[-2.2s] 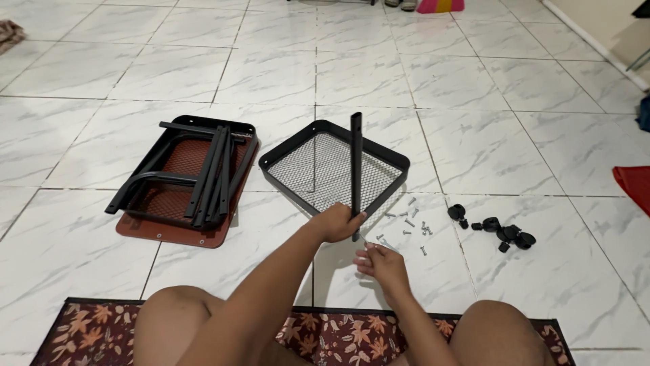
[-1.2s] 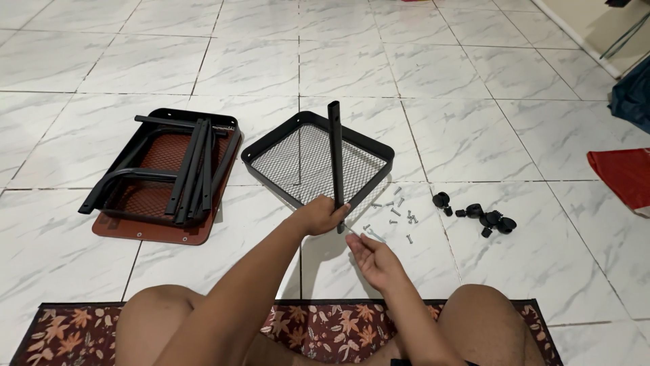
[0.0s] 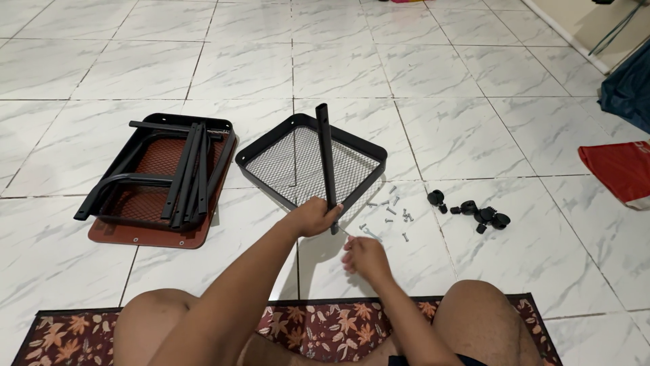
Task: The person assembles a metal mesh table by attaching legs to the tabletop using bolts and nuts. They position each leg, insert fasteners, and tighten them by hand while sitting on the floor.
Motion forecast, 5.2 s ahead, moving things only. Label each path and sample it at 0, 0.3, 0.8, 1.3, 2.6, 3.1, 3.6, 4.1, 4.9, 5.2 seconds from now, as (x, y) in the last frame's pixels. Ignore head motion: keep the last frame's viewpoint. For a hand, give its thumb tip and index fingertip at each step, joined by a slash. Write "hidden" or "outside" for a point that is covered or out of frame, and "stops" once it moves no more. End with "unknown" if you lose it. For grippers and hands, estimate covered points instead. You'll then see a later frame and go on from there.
right hand: (353, 238)/(345, 243) (358, 232)/(345, 237) (351, 239)/(344, 242) (349, 233)/(332, 239) (353, 234)/(342, 233) (346, 236)/(342, 236) (349, 236)/(345, 232) (349, 228)/(334, 230) (354, 230)/(360, 223) (352, 230)/(337, 236)

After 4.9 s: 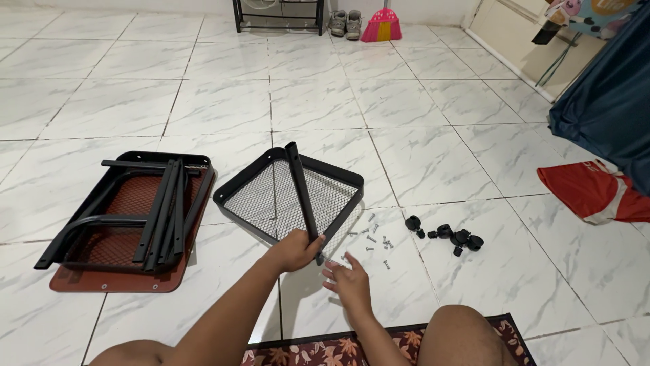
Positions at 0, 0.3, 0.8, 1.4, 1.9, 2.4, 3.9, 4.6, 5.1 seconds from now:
left hand: (322, 238)/(310, 252) (322, 240)/(310, 255) (320, 235)/(306, 251) (318, 236)/(303, 251) (318, 237)/(306, 250) (319, 238)/(306, 253) (319, 243)/(305, 259) (318, 243)/(304, 260) (315, 244)/(301, 261)
right hand: (338, 264)/(345, 255) (337, 264)/(322, 270) (338, 262)/(324, 261) (336, 265)/(329, 265) (326, 268)/(322, 262) (331, 272)/(328, 271) (333, 270)/(332, 263) (331, 270)/(322, 268) (326, 273)/(323, 269)

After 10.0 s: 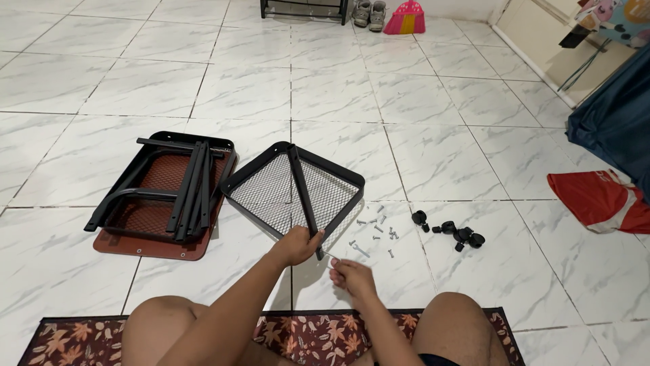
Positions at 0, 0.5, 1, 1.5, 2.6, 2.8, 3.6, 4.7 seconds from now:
straight black metal leg: (307, 202) (305, 199) (306, 198) (304, 199) (308, 205) (301, 205) (311, 213) (369, 211)
small silver hex key: (332, 257) (330, 256) (335, 256) (333, 255) (333, 259) (338, 259) (332, 264) (374, 249)
left hand: (322, 232)/(310, 248) (323, 231)/(309, 248) (323, 231)/(309, 248) (323, 230)/(311, 246) (326, 235)/(313, 251) (323, 235)/(311, 253) (328, 245)/(317, 259) (372, 233)/(366, 238)
right hand: (333, 261)/(332, 264) (338, 260)/(333, 262) (339, 259)/(340, 254) (336, 259)/(339, 251) (341, 263)/(335, 263) (342, 261)/(339, 254) (328, 263)/(328, 262) (377, 248)/(378, 252)

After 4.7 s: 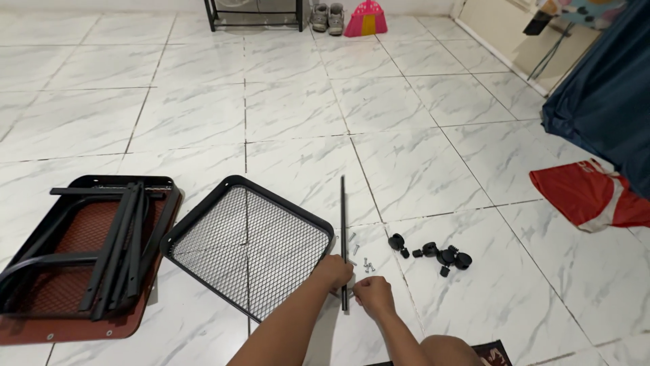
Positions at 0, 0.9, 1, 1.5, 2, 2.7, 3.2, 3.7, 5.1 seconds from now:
black metal mesh tray: (249, 247) (249, 247) (249, 247) (249, 247) (249, 247) (243, 247) (212, 245) (208, 240) (212, 238)
straight black metal leg: (343, 243) (323, 231) (291, 229) outside outside outside outside stops
small silver hex key: (352, 290) (351, 269) (342, 264) hidden hidden hidden hidden hidden hidden
left hand: (348, 269)/(343, 274) (333, 252)/(324, 263) (305, 248)/(299, 258) (41, 286)/(42, 300) (61, 279)/(52, 283) (57, 290)/(43, 295) (42, 300)/(43, 312) (40, 329)/(25, 336) (116, 356)/(50, 330)
right hand: (356, 288)/(357, 293) (358, 266)/(353, 261) (348, 262)/(345, 253) (301, 271)/(301, 273) (332, 281)/(332, 284) (287, 279)/(292, 283) (200, 299)/(207, 308) (200, 290)/(208, 300) (215, 281)/(217, 303)

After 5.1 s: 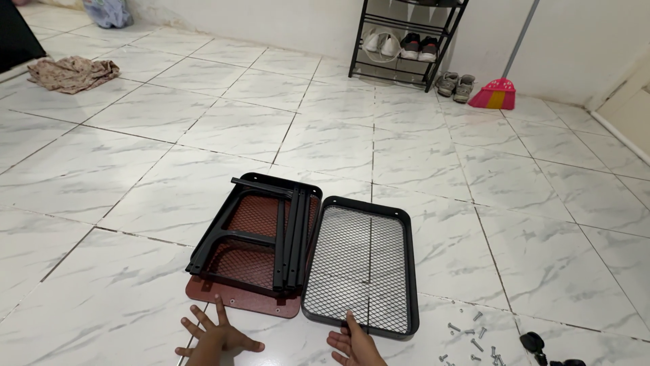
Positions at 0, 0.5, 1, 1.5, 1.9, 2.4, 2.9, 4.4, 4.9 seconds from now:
black metal mesh tray: (361, 266) (361, 264) (361, 263) (362, 263) (362, 262) (364, 252) stops
left hand: (260, 346)/(214, 299) (260, 343)/(215, 298) (260, 342)/(216, 297) (261, 341)/(216, 296) (263, 340)/(217, 296) (266, 336)/(234, 295) (307, 283)/(276, 290) (319, 239)/(305, 222) (337, 183)/(325, 176)
right hand: (350, 309)/(340, 330) (351, 309)/(341, 328) (352, 309)/(341, 328) (352, 308)/(341, 328) (352, 308)/(342, 328) (352, 308)/(341, 332) (380, 307)/(376, 326) (391, 250)/(399, 247) (398, 216)/(403, 228)

